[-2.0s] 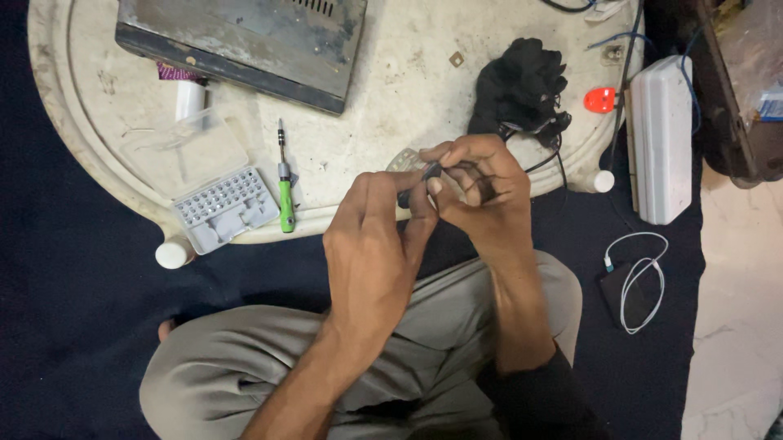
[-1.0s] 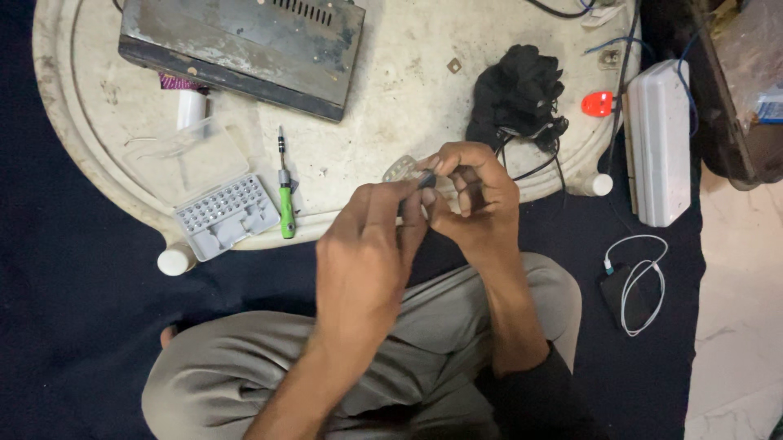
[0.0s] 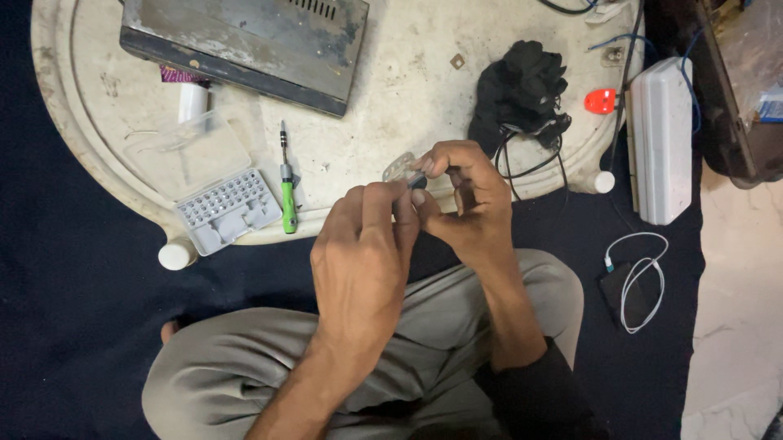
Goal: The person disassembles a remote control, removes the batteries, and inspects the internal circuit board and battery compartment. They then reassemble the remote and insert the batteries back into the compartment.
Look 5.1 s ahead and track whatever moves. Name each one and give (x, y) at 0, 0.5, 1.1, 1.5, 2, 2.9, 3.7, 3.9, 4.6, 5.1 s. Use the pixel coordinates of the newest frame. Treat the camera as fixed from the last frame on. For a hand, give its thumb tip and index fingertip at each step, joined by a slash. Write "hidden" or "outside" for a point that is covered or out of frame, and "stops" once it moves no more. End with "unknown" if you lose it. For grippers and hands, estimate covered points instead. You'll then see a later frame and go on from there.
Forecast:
black remote control body: (412, 178) (413, 176) (422, 181) (423, 181) (442, 191) (433, 209) (468, 167) (470, 163) (479, 147) (484, 143)
left hand: (408, 200)/(398, 193) (414, 202)/(397, 190) (405, 197)/(417, 163) (424, 190)/(427, 144) (412, 206)/(452, 169) (452, 210)/(445, 151) (399, 180)/(444, 179) (368, 182)/(421, 188) (412, 199)/(431, 187) (438, 215)/(439, 165)
right hand: (414, 199)/(431, 169) (414, 197)/(434, 169) (436, 186)/(451, 159) (414, 230)/(429, 154) (432, 222)/(448, 148) (486, 126)/(470, 133) (528, 138)/(530, 100) (466, 185)/(541, 110) (436, 224)/(517, 113) (424, 215)/(533, 110)

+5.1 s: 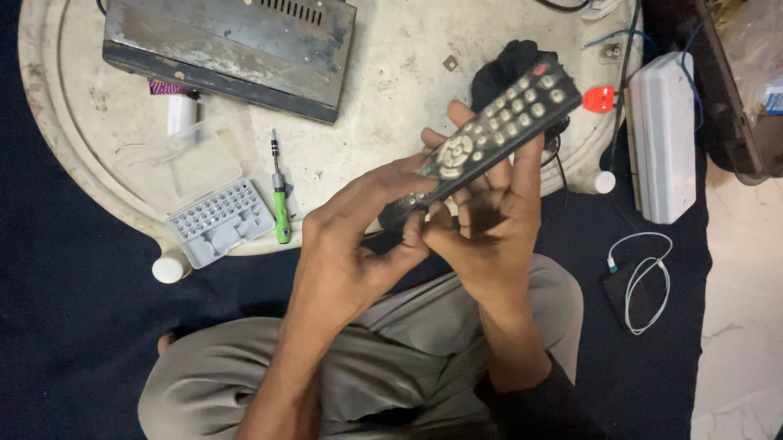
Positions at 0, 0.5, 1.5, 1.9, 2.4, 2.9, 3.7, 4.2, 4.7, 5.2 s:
black remote control body: (477, 147) (453, 139) (463, 161) (453, 167) (451, 164) (446, 163) (440, 159) (440, 154) (437, 148) (445, 151)
left hand: (432, 221)/(431, 171) (419, 217)/(405, 172) (440, 230)/(415, 178) (459, 237)/(408, 166) (441, 219)/(420, 177) (445, 217)/(412, 185) (432, 209)/(408, 180) (427, 202)/(411, 184) (420, 194)/(403, 165) (415, 200)/(413, 168)
right hand: (418, 220)/(527, 111) (412, 208)/(525, 112) (429, 202)/(549, 147) (432, 203)/(540, 143) (433, 203)/(518, 146) (439, 197)/(512, 134) (433, 194)/(498, 141) (432, 187)/(495, 144) (428, 183)/(483, 134) (433, 195)/(509, 118)

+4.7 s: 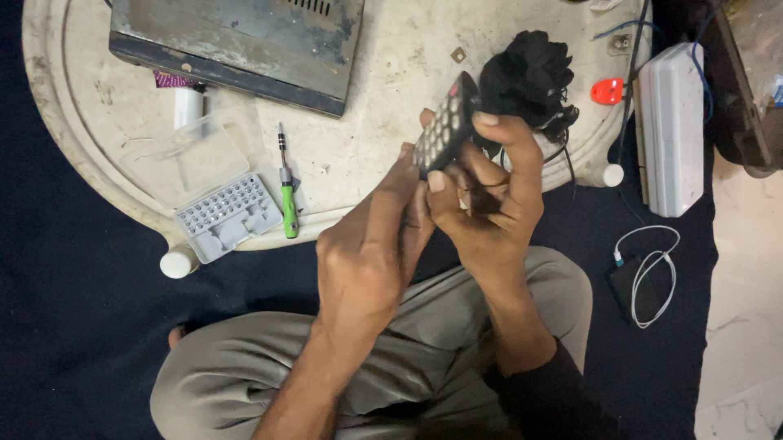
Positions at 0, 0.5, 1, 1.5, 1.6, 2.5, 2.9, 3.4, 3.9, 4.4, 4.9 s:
black remote control body: (440, 142) (449, 145) (445, 149) (442, 149) (445, 149) (439, 142) (437, 131) (429, 124) (438, 112) (436, 103) (440, 104)
left hand: (424, 189)/(406, 159) (419, 194)/(417, 162) (428, 213)/(420, 164) (434, 210)/(412, 165) (430, 210)/(419, 165) (415, 238)/(421, 155) (411, 238)/(416, 157) (410, 225)/(409, 146) (414, 219)/(414, 148) (431, 225)/(422, 146) (430, 222)/(434, 158)
right hand: (432, 177)/(487, 127) (437, 190)/(513, 111) (445, 193)/(532, 104) (425, 206)/(524, 110) (433, 198)/(534, 101) (433, 205)/(552, 75) (431, 198)/(461, 98) (416, 203)/(437, 113) (421, 205)/(468, 113) (426, 221)/(471, 88) (429, 226)/(474, 81)

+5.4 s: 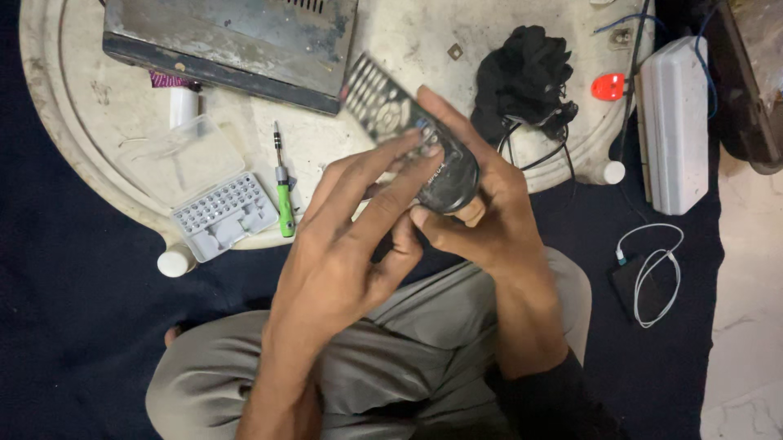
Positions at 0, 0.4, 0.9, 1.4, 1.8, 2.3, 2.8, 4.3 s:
black remote control body: (414, 134) (421, 203) (395, 193) (406, 194) (408, 189) (408, 199) (404, 207) (393, 211)
left hand: (414, 216)/(436, 155) (417, 248)/(439, 179) (409, 223)/(390, 152) (415, 219)/(385, 168) (418, 217)/(383, 161) (421, 230)/(387, 187) (417, 230)/(391, 193) (409, 230)/(410, 172)
right hand: (419, 220)/(430, 108) (411, 235)/(411, 170) (408, 217)/(414, 135) (412, 211)/(404, 154) (410, 214)/(400, 140) (409, 232)/(400, 161) (409, 233)/(389, 170) (433, 191)/(395, 145)

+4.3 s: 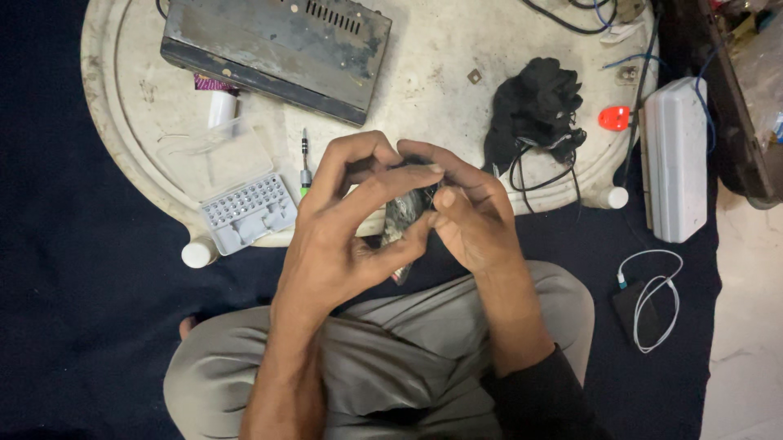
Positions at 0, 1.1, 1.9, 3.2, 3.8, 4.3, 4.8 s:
black remote control body: (409, 210) (421, 177) (439, 187) (445, 172) (416, 166) (425, 146) (432, 143)
black remote front cover: hidden hidden hidden (364, 188) (376, 174) (370, 164) (362, 165)
white rubber keypad: hidden hidden hidden (404, 241) (401, 189) (415, 174) (419, 173)
green circuit board: hidden hidden hidden (425, 178) (406, 121) (417, 98) (422, 96)
left hand: (424, 227)/(429, 172) (433, 214)/(407, 145) (440, 235)/(415, 166) (389, 201)/(348, 153) (394, 175)/(358, 134) (360, 138)/(369, 117) (337, 130)/(381, 126)
right hand: (446, 194)/(412, 152) (439, 197)/(424, 135) (456, 219)/(426, 156) (438, 212)/(418, 182) (412, 195)/(400, 154) (430, 159)/(407, 137) (443, 152)/(413, 141)

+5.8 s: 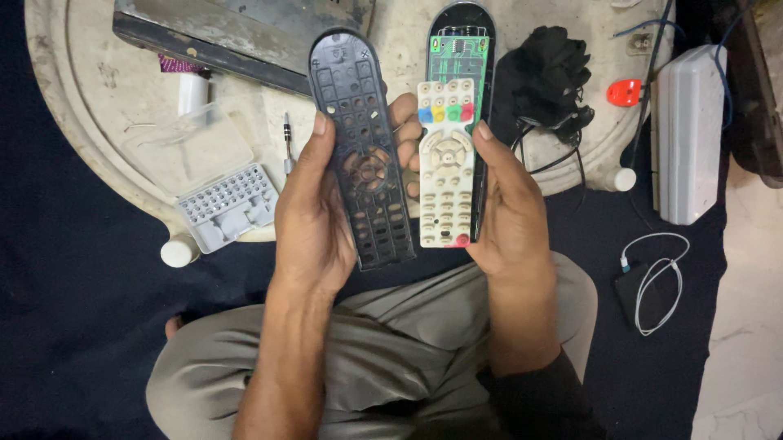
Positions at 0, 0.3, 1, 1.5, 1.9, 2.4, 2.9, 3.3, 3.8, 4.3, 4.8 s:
black remote control body: (465, 122) (470, 120) (432, 133) (417, 133) (417, 133) (456, 120) (454, 118) (451, 113) (441, 122) stops
black remote front cover: (362, 149) (362, 158) (379, 166) (364, 133) stops
white rubber keypad: (445, 163) (451, 162) (420, 167) (404, 162) (403, 158) (365, 138) (372, 136) (369, 147) (350, 135) stops
green circuit board: (458, 67) (468, 64) (425, 88) (410, 91) (412, 91) (444, 132) (444, 130) (440, 125) (429, 131) (426, 118) (418, 102)
left hand: (320, 119)/(389, 105) (359, 133)/(384, 103) (361, 159)/(355, 138) (400, 160)/(379, 144) (414, 174)/(379, 152) (372, 153)/(366, 127) (359, 133)/(378, 122) (370, 150)/(380, 129) (345, 165)/(322, 140) (434, 174)/(394, 119) (410, 163)/(392, 117)
right hand: (487, 134)/(433, 122) (470, 138)/(435, 114) (447, 130)/(412, 126) (431, 131)/(399, 127) (431, 130)/(395, 126) (476, 132)/(434, 97) (477, 134)/(424, 103) (473, 120)/(426, 91) (458, 121)/(420, 114) (465, 118)/(422, 117) (451, 124)/(428, 98)

